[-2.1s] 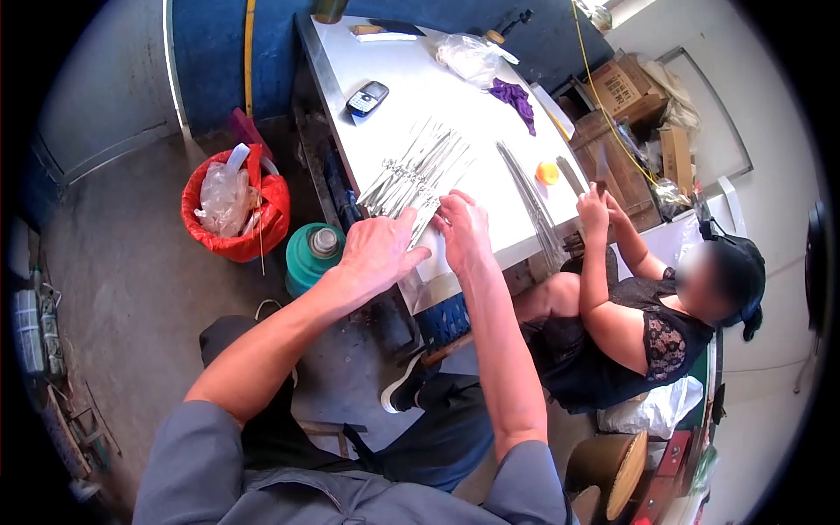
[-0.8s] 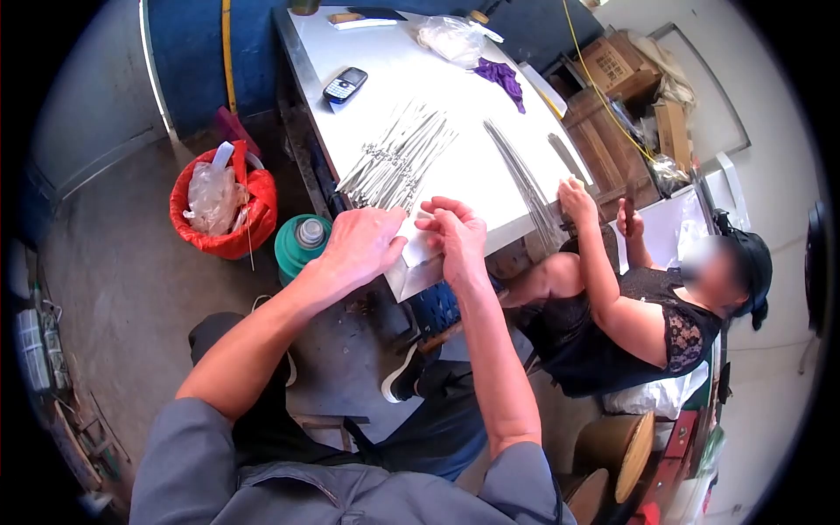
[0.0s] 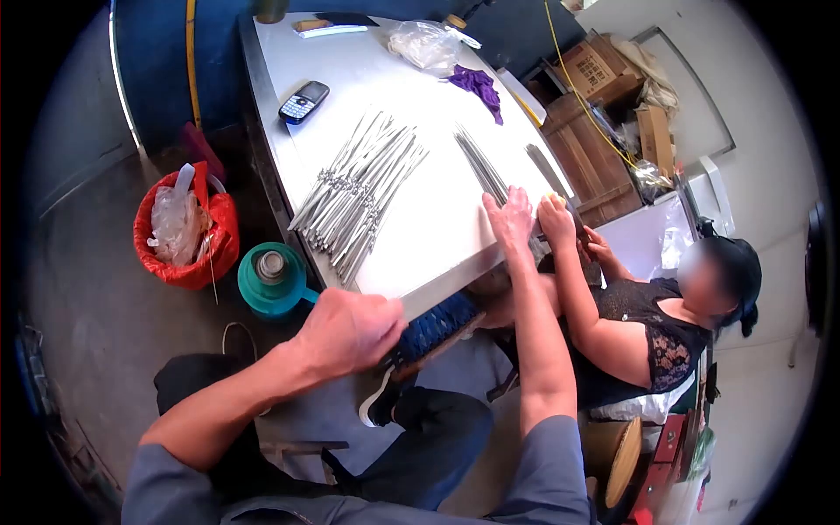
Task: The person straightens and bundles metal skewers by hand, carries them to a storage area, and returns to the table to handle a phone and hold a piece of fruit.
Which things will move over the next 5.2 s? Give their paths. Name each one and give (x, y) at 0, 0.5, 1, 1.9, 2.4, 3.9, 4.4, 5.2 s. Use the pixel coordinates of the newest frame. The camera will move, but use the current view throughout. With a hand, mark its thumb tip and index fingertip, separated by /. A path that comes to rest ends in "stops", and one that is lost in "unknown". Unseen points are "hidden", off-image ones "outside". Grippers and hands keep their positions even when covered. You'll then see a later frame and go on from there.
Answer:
small bundle of metal skewers: (496, 188) (493, 196) (464, 280) (443, 380) (573, 362) (472, 328) (505, 393) (400, 444)
left hand: (399, 323)/(382, 322) (426, 363)/(411, 359) (427, 326)/(435, 337) (448, 327)/(455, 338) (527, 244)/(490, 265) (477, 266)/(432, 288) (497, 324)/(444, 348) (425, 406)/(402, 433)
right hand: (489, 197)/(509, 192) (488, 200)/(495, 198) (461, 275)/(464, 277) (442, 377)/(447, 360) (391, 429)/(391, 418) (327, 439)/(328, 433) (334, 430)/(333, 422) (375, 455)/(372, 443)

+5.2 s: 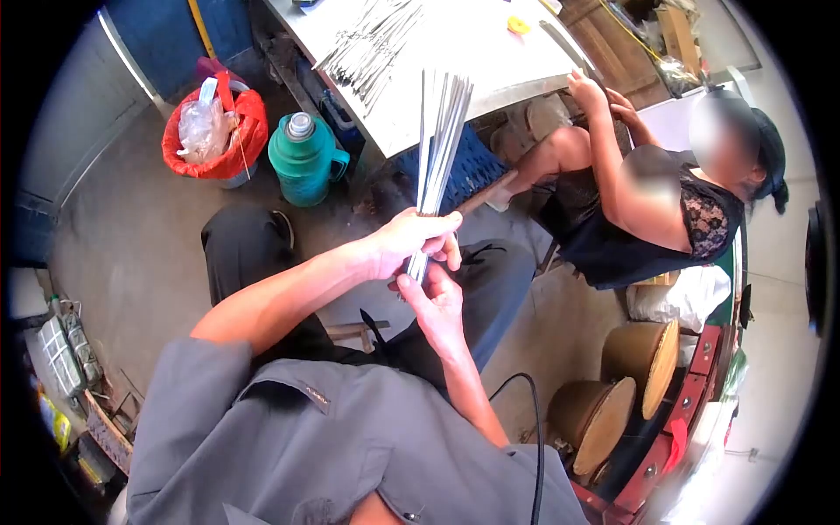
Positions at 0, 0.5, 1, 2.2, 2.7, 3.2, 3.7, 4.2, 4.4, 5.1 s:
small bundle of metal skewers: (425, 226) (437, 238) (423, 263) (439, 271) (436, 272) (427, 273) stops
left hand: (455, 216)/(433, 246) (465, 245)/(439, 263) (448, 203)/(458, 209) (463, 234)/(471, 225) (458, 230)/(471, 228) (450, 223)/(457, 226) stops
right hand: (406, 278)/(403, 269) (419, 283)/(414, 277) (404, 299)/(399, 295) (443, 284)/(425, 292) (442, 285)/(422, 293) (431, 285)/(410, 288) stops

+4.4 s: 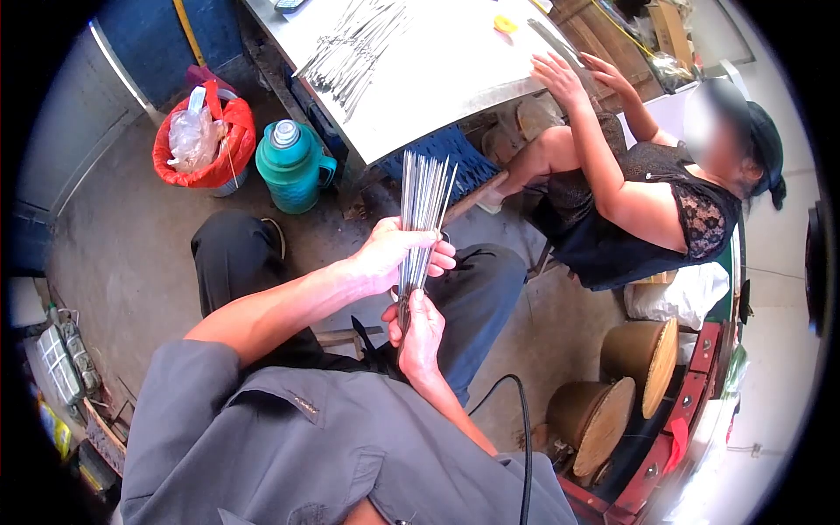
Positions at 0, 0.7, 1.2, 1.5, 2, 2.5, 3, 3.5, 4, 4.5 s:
small bundle of metal skewers: (411, 281) (413, 281) (409, 278) (409, 279) (418, 278) (422, 277) stops

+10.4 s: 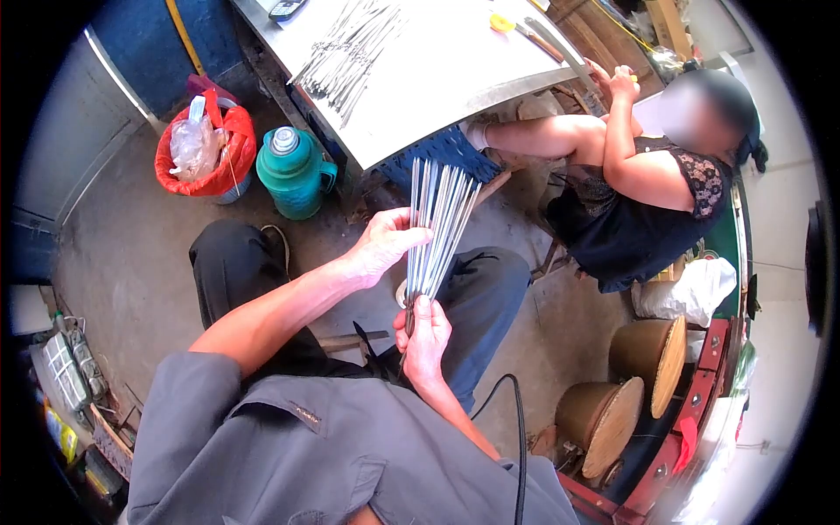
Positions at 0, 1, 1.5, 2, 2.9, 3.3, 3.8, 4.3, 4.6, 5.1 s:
small bundle of metal skewers: (421, 285) (404, 258) (423, 57) (465, 17) (416, 58) (418, 62) (434, 99) (416, 210) (413, 211) (414, 238)
left hand: (431, 233)/(435, 229) (434, 219)/(410, 253) outside/(429, 51) outside/(484, 17) (445, 64)/(418, 85) (448, 67)/(423, 91) (459, 109)/(434, 126) (439, 227)/(408, 240) (439, 227)/(407, 239) (436, 251)/(400, 263)
right hand: (425, 297)/(409, 310) (393, 301)/(384, 307) (386, 304)/(382, 303) (356, 335)/(359, 329) (352, 335)/(357, 331) (353, 335)/(357, 331) (353, 336)/(356, 330) (347, 334)/(352, 327) (358, 309)/(359, 302) (451, 252)/(440, 249)

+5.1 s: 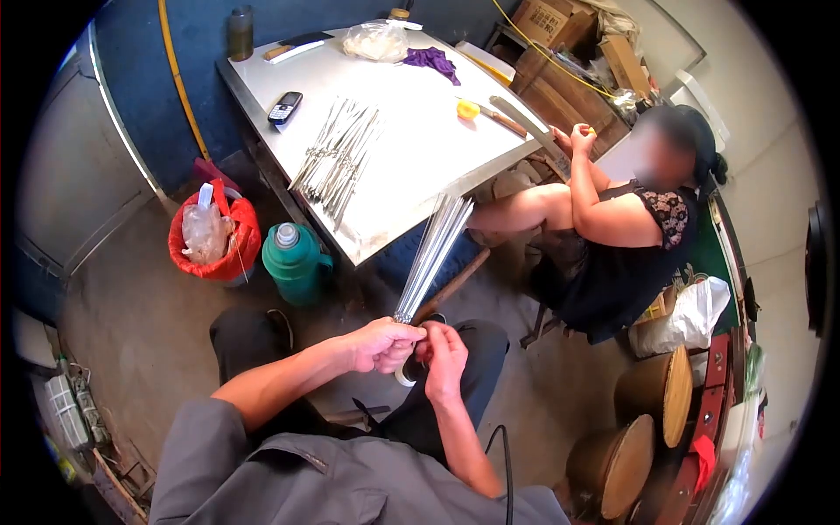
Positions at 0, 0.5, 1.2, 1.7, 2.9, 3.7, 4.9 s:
small bundle of metal skewers: (402, 319) (416, 327) (425, 333) (418, 322) (311, 147) hidden hidden
left hand: (421, 329)/(391, 340) (426, 352)/(397, 358) (428, 361)/(397, 365) (418, 326)/(415, 346) (307, 154)/(300, 155) (371, 165)/(320, 146) (316, 174)/(302, 161)
right hand: (435, 328)/(426, 326) (436, 295)/(418, 295) (442, 286)/(424, 302) (449, 293)/(422, 296) (362, 384)/(371, 380) (359, 388)/(368, 384) (351, 393)/(359, 389)

